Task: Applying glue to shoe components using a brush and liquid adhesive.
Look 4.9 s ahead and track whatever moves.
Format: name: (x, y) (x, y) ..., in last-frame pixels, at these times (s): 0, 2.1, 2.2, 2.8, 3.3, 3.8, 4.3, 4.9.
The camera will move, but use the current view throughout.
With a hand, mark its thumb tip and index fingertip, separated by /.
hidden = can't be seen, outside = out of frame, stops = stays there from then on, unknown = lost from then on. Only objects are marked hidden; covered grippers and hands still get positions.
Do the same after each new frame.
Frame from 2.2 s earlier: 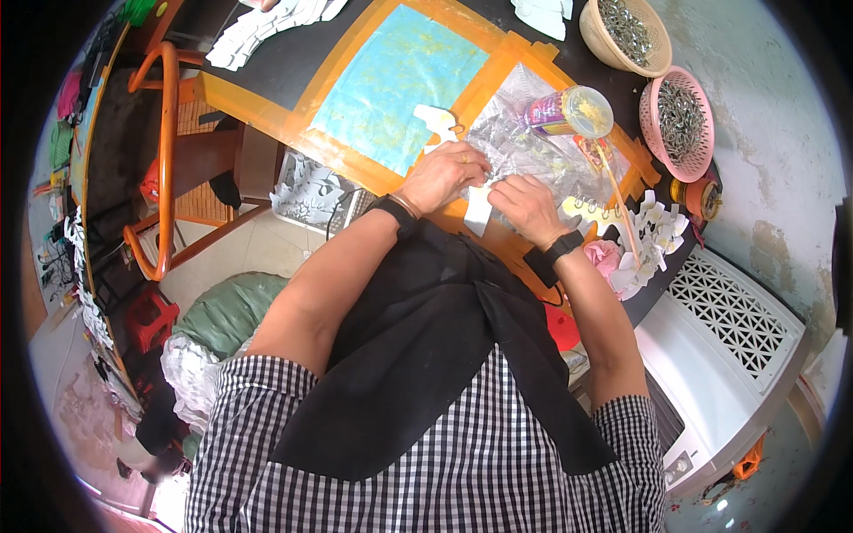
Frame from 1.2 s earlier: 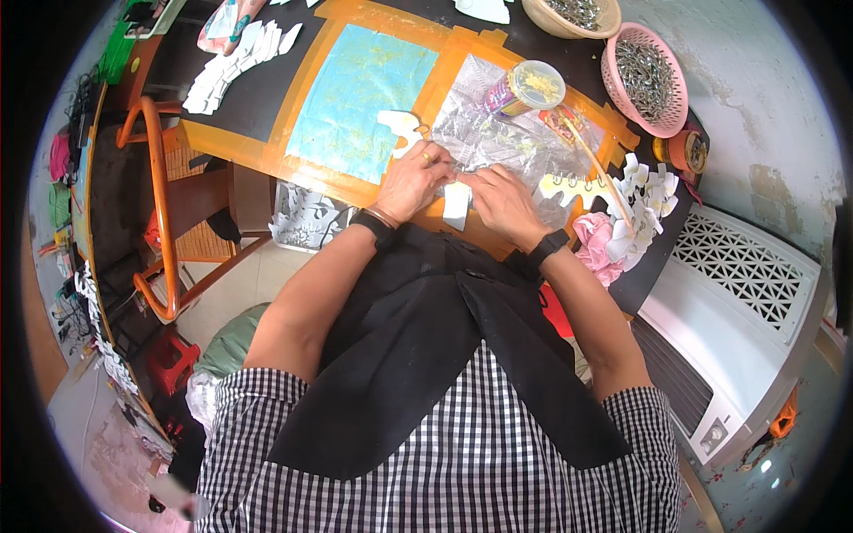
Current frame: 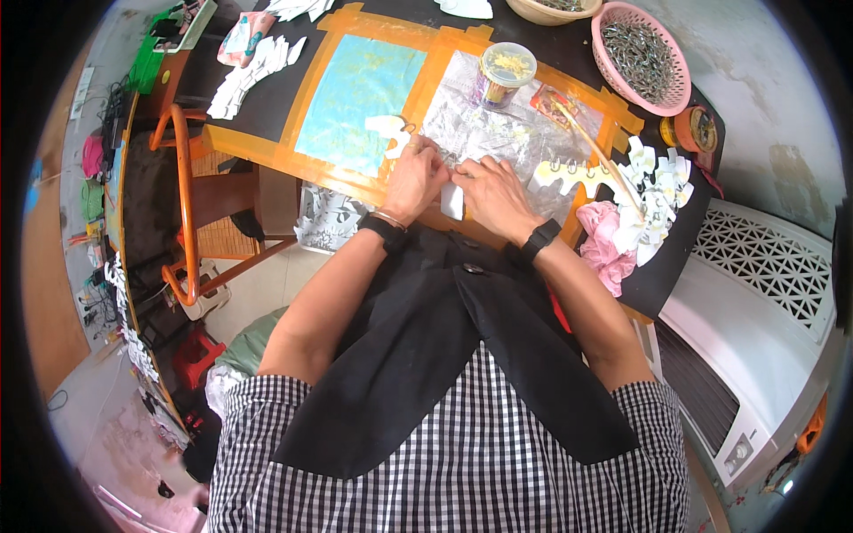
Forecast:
right hand: (472, 194)/(458, 184) (470, 194)/(454, 173) (470, 194)/(454, 172) (471, 195)/(454, 173) (472, 182)/(456, 158) (463, 178)/(461, 169) (457, 172)/(457, 168) (458, 171)/(458, 169)

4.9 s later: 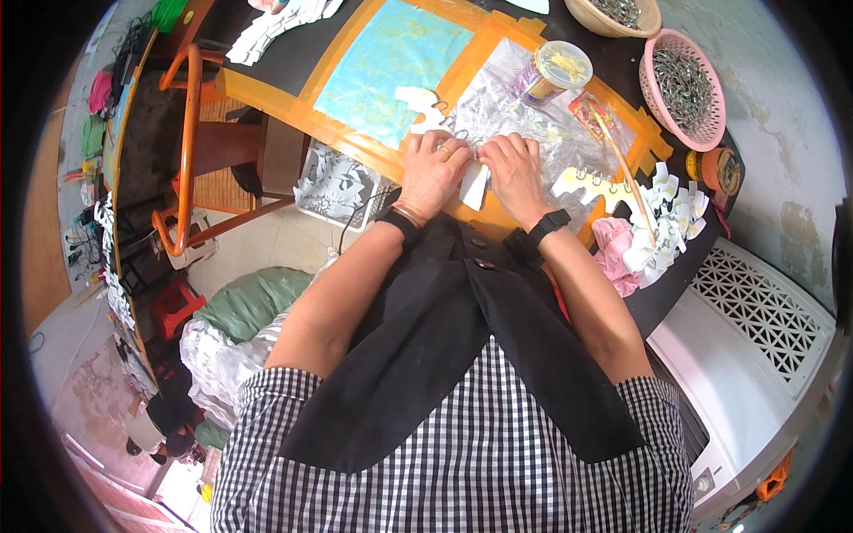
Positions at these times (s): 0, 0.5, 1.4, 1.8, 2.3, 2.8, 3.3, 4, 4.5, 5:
white scalloped shoe piece with metal loops: (433, 120) (435, 121) (434, 121) (434, 117) (434, 118) (433, 117) (452, 149) (439, 140) (154, 243) (125, 327)
left hand: (467, 165)/(470, 155) (466, 165)/(471, 153) (472, 164)/(472, 154) (464, 160)/(466, 152) (457, 166)/(464, 161) (467, 170)/(463, 162) (465, 162)/(449, 134) (450, 159)/(404, 124) (173, 268)/(141, 230) (122, 340)/(111, 309)
right hand: (483, 159)/(483, 157) (483, 160)/(485, 157) (484, 157)/(486, 156) (484, 160)/(484, 157) (488, 168)/(483, 159) (492, 177)/(484, 164) (476, 165)/(485, 152) (458, 167)/(465, 157) (211, 252)/(193, 235) (110, 297)/(139, 293)

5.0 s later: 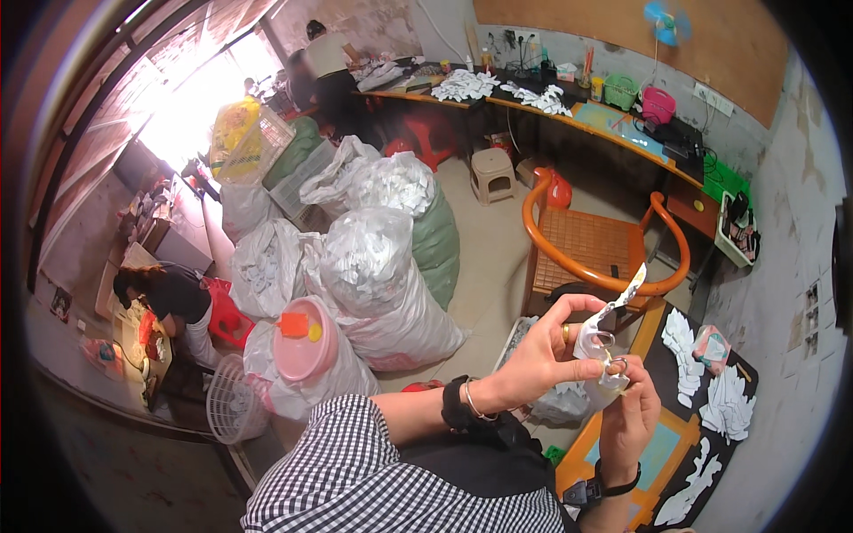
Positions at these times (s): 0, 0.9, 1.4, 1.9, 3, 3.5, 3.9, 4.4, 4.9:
white scalloped shoe piece with metal loops: (593, 336) (617, 338) (618, 354) (620, 345) (633, 346) (627, 401) (637, 455) (623, 514) (611, 529)
left hand: (604, 371)/(602, 305) (609, 379)/(614, 318) (604, 398)/(620, 329) (628, 381)/(631, 315) (631, 369)/(637, 336) (624, 408)/(630, 397) (636, 474)/(651, 445) (592, 531)/(643, 495) outside/(629, 513)
right hand: (636, 388)/(610, 369) (625, 365)/(620, 367) (633, 375)/(630, 381) (653, 379)/(637, 380) (621, 387)/(619, 380) (604, 417)/(611, 422) (623, 496)/(610, 471) (604, 532)/(596, 530) outside

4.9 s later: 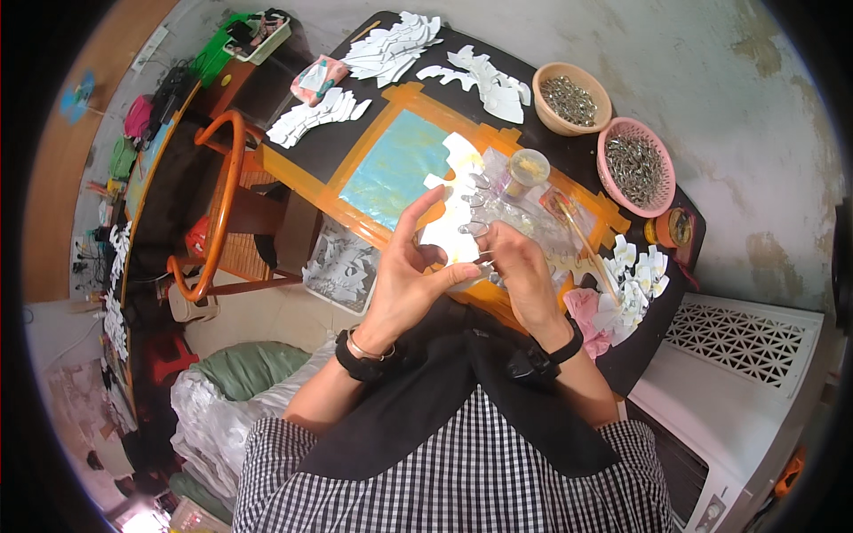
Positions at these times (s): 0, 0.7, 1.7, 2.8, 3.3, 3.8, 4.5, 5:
white scalloped shoe piece with metal loops: (453, 217) (472, 219) (497, 218) (467, 271) (461, 282) (454, 292) (499, 237) (499, 247)
left hand: (480, 273)/(438, 189) (495, 249)/(467, 187) (498, 251)/(482, 195) (493, 247)/(500, 203) (502, 257)/(513, 215) (501, 286)/(517, 220) (504, 262)/(510, 190) (502, 271)/(512, 206)
right hand: (487, 240)/(481, 257) (478, 271)/(494, 267) (501, 235)/(507, 245) (514, 267)/(522, 262) (526, 271)/(530, 267) (520, 295)/(525, 286) (522, 239)/(529, 256) (525, 241)/(518, 262)

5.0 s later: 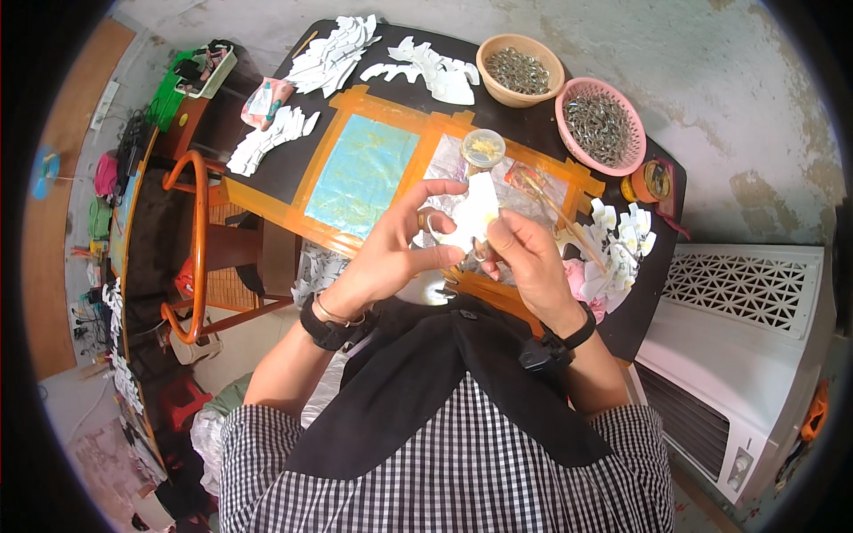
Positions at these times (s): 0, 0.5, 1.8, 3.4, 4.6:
white scalloped shoe piece with metal loops: (460, 237) (453, 239) (437, 250) (453, 243) (431, 241)
wooden glue brush: (560, 213) (560, 213) (560, 213) (560, 213) (493, 230)
left hand: (465, 263)/(466, 193) (459, 262)/(452, 200) (441, 225)/(430, 196) (436, 197)/(450, 195) (425, 221)/(434, 207)
right hand: (486, 227)/(483, 249) (499, 218)/(471, 242) (453, 234)/(452, 244) (498, 241)/(469, 241) (465, 272)/(482, 267)

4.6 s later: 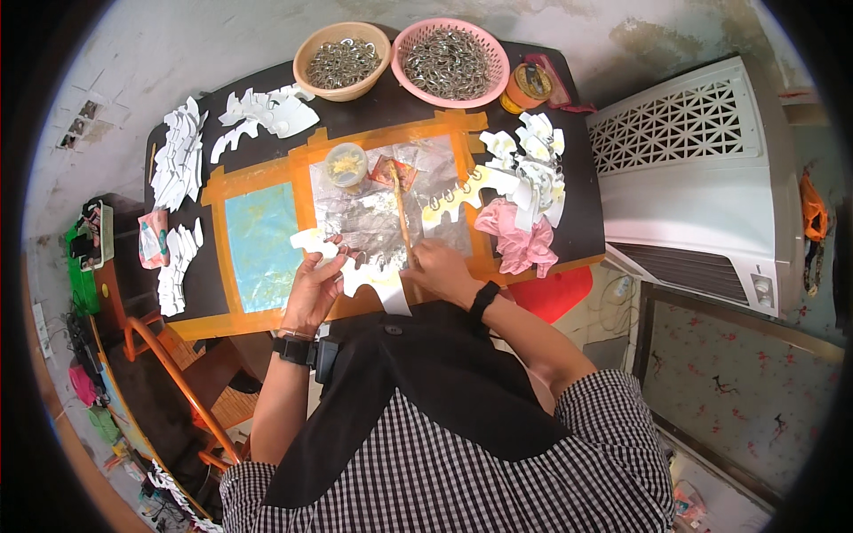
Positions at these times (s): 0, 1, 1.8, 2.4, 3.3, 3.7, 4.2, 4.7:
white scalloped shoe piece with metal loops: (353, 270) (437, 234) (447, 191) hidden hidden hidden hidden hidden
white scalloped shoe piece with metal loops: (460, 195) (527, 226) (466, 245) (349, 256) (370, 258) (368, 244) (354, 237) (366, 243)
wooden glue brush: (403, 220) (384, 269) stops
left hand: (337, 257)/(337, 239) (428, 223)/(431, 205) (414, 224)/(407, 203) (369, 268)/(333, 236) (353, 247)/(336, 219) (379, 235)/(364, 211) (359, 242)/(344, 223) (362, 239)/(353, 229)
right hand: (402, 272)/(414, 258) (539, 226)/(536, 223) (502, 250)/(494, 240) (444, 235)/(415, 232) (387, 232)/(380, 229) (388, 224)/(386, 206) (367, 232)/(372, 214) (372, 241)/(386, 220)

